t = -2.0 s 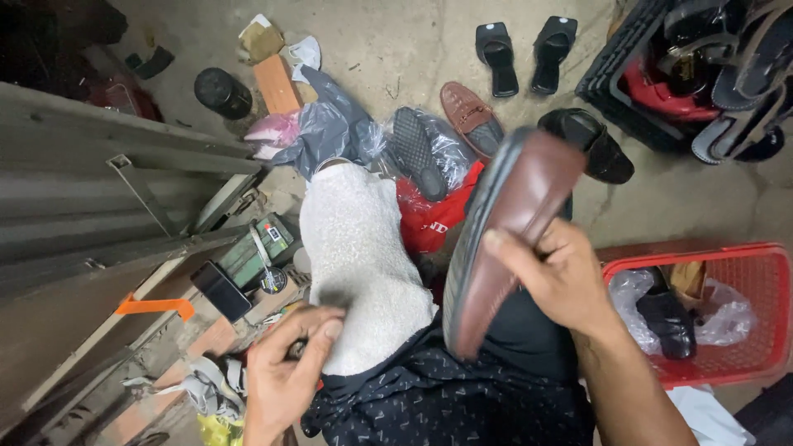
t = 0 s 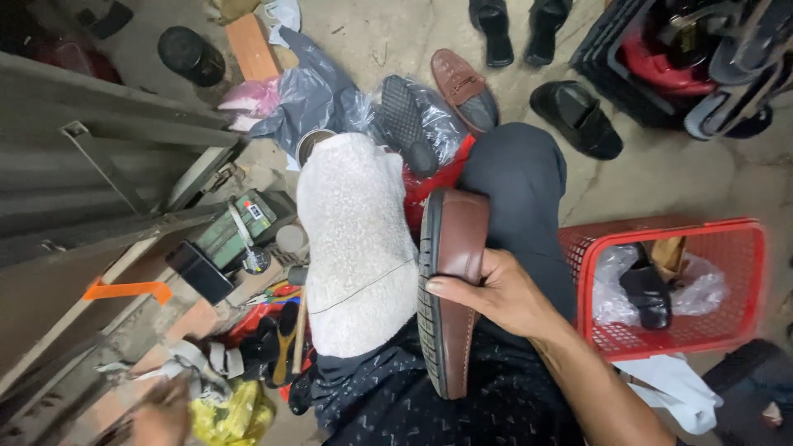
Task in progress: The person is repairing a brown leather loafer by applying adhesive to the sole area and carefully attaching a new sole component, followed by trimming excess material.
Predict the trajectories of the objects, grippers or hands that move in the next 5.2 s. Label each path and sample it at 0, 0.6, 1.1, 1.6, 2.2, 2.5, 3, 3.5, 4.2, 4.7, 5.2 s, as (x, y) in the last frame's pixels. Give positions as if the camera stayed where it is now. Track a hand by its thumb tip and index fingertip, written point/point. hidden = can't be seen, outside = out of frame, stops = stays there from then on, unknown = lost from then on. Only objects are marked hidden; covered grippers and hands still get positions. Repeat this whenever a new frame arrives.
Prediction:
brown leather loafer: (454, 291) (470, 287) (418, 267) (368, 248) (417, 255) (457, 259) (573, 183) (573, 184) (520, 280) (471, 308) (581, 133)
black thread: (362, 289) (330, 309) (330, 309) (330, 309) (330, 309) (330, 309) (330, 309) (330, 309) hidden hidden hidden
left hand: (206, 359)/(189, 377) (468, 293)/(440, 231) unknown
right hand: (436, 288)/(463, 296) (558, 282)/(553, 266) (673, 303)/(661, 304) outside (469, 270)/(460, 239) (454, 282)/(444, 270) (566, 193)/(573, 206) (561, 180)/(563, 189) (521, 313)/(544, 310) (457, 335)/(504, 329) (580, 132)/(582, 139)

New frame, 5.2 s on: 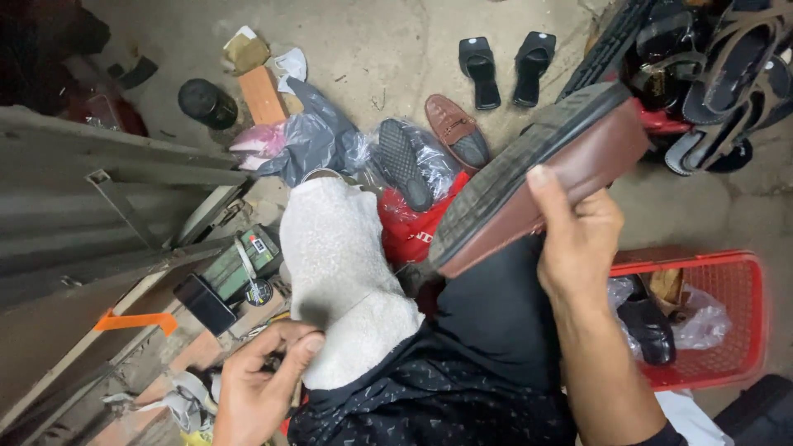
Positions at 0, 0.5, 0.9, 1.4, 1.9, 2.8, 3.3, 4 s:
brown leather loafer: (539, 177) (575, 158) (514, 266) (525, 299) (557, 248) (423, 324) (435, 329) (435, 329)
thin metal stitching awl: hidden hidden hidden hidden (265, 362) (376, 314) (392, 317) (399, 317)
black thread: hidden (304, 286) (313, 248) stops
left hand: (317, 342)/(319, 341) (225, 338)/(228, 341) (131, 363)/(139, 370) (214, 310)/(194, 294) (311, 362)/(324, 355) (354, 349)/(368, 313) (368, 348)/(387, 318) (374, 350)/(405, 312)
right hand: (537, 176)/(540, 182) (605, 142)/(609, 117) (509, 255)/(532, 273) (543, 272)/(546, 295) (555, 231)/(557, 243) (421, 326)/(418, 326) (433, 333)/(434, 335) (429, 336)/(467, 339)

